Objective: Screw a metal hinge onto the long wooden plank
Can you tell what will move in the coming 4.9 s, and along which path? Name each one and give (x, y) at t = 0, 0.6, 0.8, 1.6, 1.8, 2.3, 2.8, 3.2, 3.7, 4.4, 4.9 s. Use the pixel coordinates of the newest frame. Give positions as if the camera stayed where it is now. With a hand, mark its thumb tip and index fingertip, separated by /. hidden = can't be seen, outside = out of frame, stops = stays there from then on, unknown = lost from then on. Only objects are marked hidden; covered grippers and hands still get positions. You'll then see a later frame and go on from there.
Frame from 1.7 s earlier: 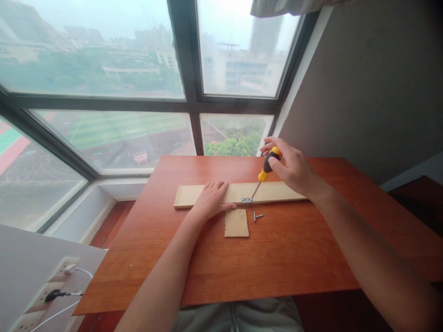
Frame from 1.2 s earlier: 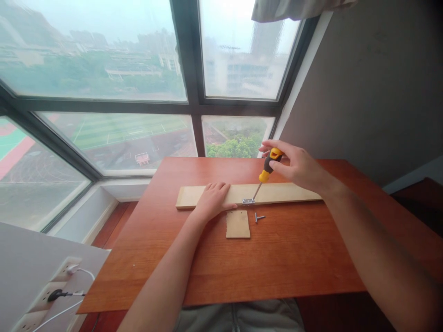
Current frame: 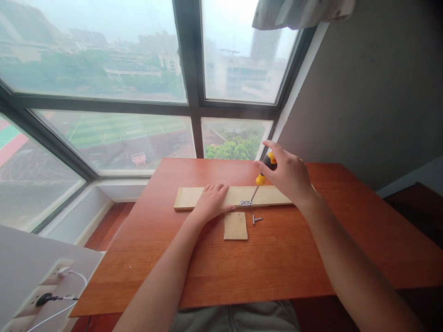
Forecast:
right hand: (257, 164)/(262, 147) (262, 163)/(268, 158) (278, 163)/(266, 162) (273, 167)/(267, 165) (281, 164)/(271, 161) (279, 163)/(263, 162) (283, 163)/(267, 164) (285, 163)/(262, 164) (277, 165)/(267, 163) (268, 170)/(271, 161) (283, 165)/(268, 161)

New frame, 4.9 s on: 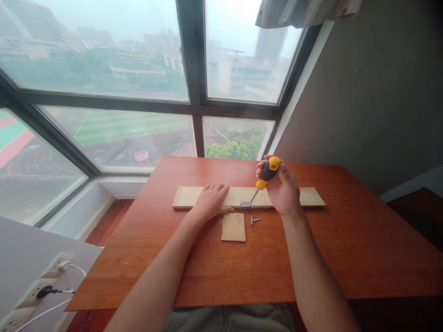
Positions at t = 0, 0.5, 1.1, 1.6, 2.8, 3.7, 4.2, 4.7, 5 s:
right hand: (282, 165)/(268, 161) (268, 170)/(270, 162) (269, 167)/(274, 161) (270, 165)/(271, 159) (257, 173)/(263, 169) (263, 173)/(254, 168) (262, 174)/(254, 168) (264, 174)/(254, 165) (257, 167)/(265, 163)

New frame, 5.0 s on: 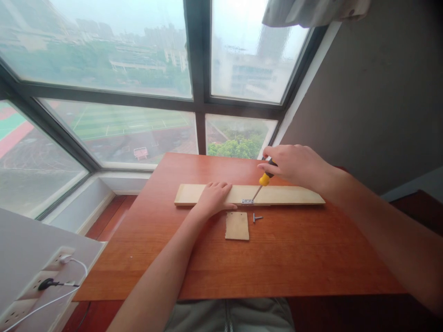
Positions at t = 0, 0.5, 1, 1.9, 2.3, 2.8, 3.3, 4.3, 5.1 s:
right hand: (262, 165)/(269, 162) (262, 165)/(266, 160) (261, 166)/(265, 161) (268, 171)/(261, 167) (266, 171)/(260, 165) (264, 162)/(272, 164) (259, 162)/(264, 163) (262, 161)/(264, 161) (270, 168)/(258, 161)

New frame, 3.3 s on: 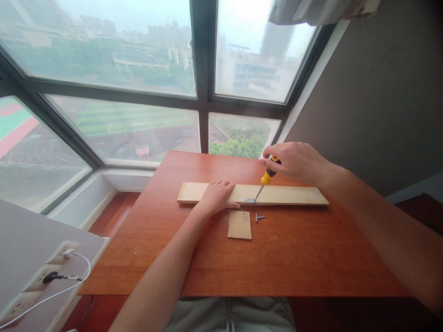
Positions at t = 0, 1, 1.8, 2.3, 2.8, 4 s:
right hand: (263, 161)/(268, 163) (266, 160)/(268, 160) (274, 167)/(262, 161) (271, 168)/(263, 161) (270, 165)/(264, 159) (267, 163)/(270, 156)

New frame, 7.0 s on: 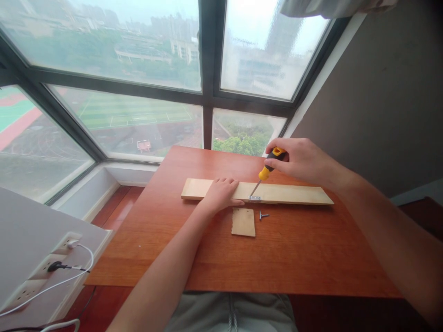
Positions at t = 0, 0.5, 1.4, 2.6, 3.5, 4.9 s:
right hand: (268, 161)/(268, 158) (268, 163)/(268, 159) (269, 167)/(265, 164) (268, 163)/(264, 158) (262, 158)/(271, 157) (266, 164)/(258, 155)

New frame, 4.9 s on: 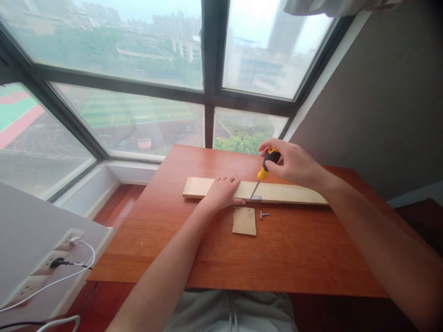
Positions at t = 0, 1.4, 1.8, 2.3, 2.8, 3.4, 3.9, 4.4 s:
right hand: (267, 163)/(259, 154) (266, 162)/(258, 150) (258, 160)/(265, 152) (268, 159)/(258, 152) (264, 155)/(263, 150) (261, 158)/(263, 149) (269, 159)/(261, 150) (268, 164)/(258, 153)

